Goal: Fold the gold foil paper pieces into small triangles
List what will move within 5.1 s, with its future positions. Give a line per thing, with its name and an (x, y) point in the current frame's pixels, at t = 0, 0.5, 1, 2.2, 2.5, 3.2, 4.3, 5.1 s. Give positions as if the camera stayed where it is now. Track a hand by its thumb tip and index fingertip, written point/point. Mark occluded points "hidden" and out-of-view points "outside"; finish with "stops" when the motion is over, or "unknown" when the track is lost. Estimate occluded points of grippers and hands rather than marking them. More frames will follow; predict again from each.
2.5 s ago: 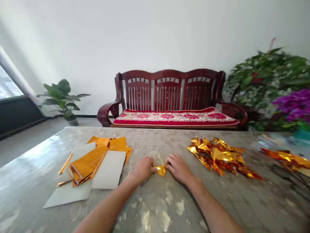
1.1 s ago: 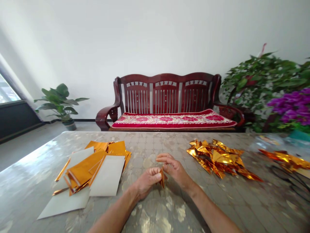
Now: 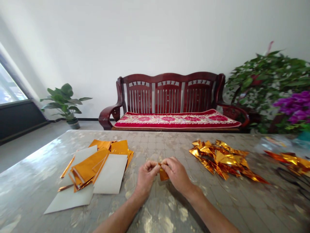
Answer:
folded gold foil triangle: (163, 173) (163, 173) (162, 173) (162, 175) (160, 172) (156, 165) stops
left hand: (161, 166)/(159, 168) (160, 165)/(158, 170) (159, 165)/(156, 170) (159, 167)/(158, 171) (156, 166)/(155, 168) (150, 160)/(149, 163) (153, 165)/(150, 166) (152, 164)/(149, 166)
right hand: (163, 164)/(162, 168) (163, 164)/(162, 168) (162, 165)/(160, 168) (162, 165)/(162, 171) (161, 167)/(161, 169) (164, 163)/(165, 157) (170, 165)/(164, 163) (166, 167)/(163, 163)

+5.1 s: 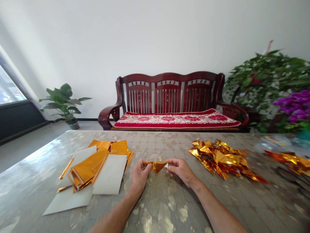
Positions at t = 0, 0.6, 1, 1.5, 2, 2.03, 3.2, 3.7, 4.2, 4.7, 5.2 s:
left hand: (151, 164)/(149, 166) (152, 165)/(150, 166) (153, 165)/(151, 168) (153, 165)/(150, 164) (153, 168)/(156, 169) (152, 168)/(156, 168) (153, 169)/(157, 172) (154, 170)/(160, 169) (152, 172)/(161, 168) (154, 170)/(157, 172) (152, 170)/(155, 171)
right hand: (166, 167)/(163, 163) (165, 164)/(164, 163) (167, 163)/(167, 166) (169, 165)/(166, 163) (170, 167)/(165, 167) (170, 167)/(165, 167) (169, 170)/(161, 171) (169, 169)/(159, 169) stops

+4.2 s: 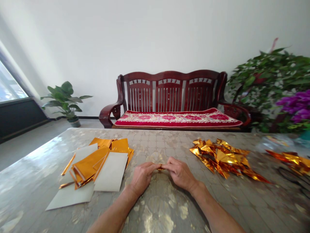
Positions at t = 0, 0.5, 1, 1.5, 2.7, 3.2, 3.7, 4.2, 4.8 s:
left hand: (152, 170)/(162, 167) (155, 169)/(158, 170) (153, 168)/(156, 169) (154, 167)/(156, 167) (155, 167)/(159, 167) (155, 167)/(160, 168) (156, 167)/(159, 168) (155, 168)/(159, 170) (156, 171)/(159, 172)

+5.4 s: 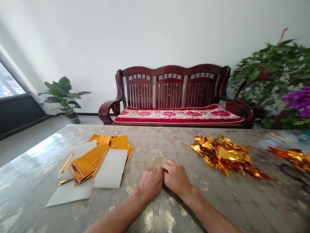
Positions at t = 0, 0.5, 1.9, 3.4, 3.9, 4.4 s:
left hand: (159, 174)/(160, 176) (157, 166)/(157, 170) (152, 162)/(156, 165) (153, 160)/(155, 161) (155, 163)/(158, 165) (156, 164)/(160, 167)
right hand: (165, 168)/(165, 175) (165, 165)/(161, 168) (169, 163)/(165, 165) (169, 162)/(165, 163) (168, 163)/(164, 165) (165, 164)/(160, 165)

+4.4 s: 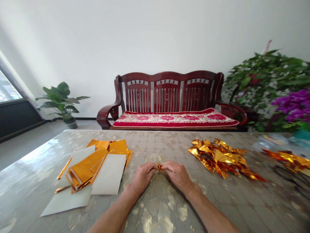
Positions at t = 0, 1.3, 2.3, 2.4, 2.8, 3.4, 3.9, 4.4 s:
folded gold foil triangle: (159, 167) (157, 164) (183, 146) (186, 145) (210, 143) hidden hidden hidden
left hand: (155, 169)/(158, 171) (150, 165)/(152, 168) (148, 163)/(151, 159) (148, 164)/(151, 161) (150, 164)/(153, 164) (150, 165)/(154, 166) (156, 169)/(161, 170) (132, 168)/(130, 161)
right hand: (164, 168)/(159, 170) (166, 166)/(161, 168) (189, 151)/(187, 152) (193, 151)/(191, 151) (216, 148)/(213, 148) (197, 153)/(190, 154) (190, 160)/(185, 163) (185, 161)/(180, 164)

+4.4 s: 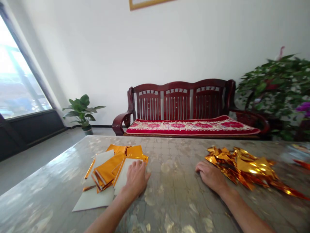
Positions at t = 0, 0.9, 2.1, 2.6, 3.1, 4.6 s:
white-backed foil sheet: (127, 177) (129, 178) (128, 181) (128, 181) (127, 182) (174, 184)
left hand: (148, 173)/(146, 167) (136, 175)/(136, 177) (135, 175)/(133, 173) (136, 174)/(137, 175) (133, 173)/(133, 173) (177, 195)/(187, 192)
right hand: (202, 170)/(196, 173) (201, 169)/(196, 171) (201, 169)/(195, 170) (201, 168)/(195, 170) (201, 168)/(195, 170) (190, 173)/(180, 172)

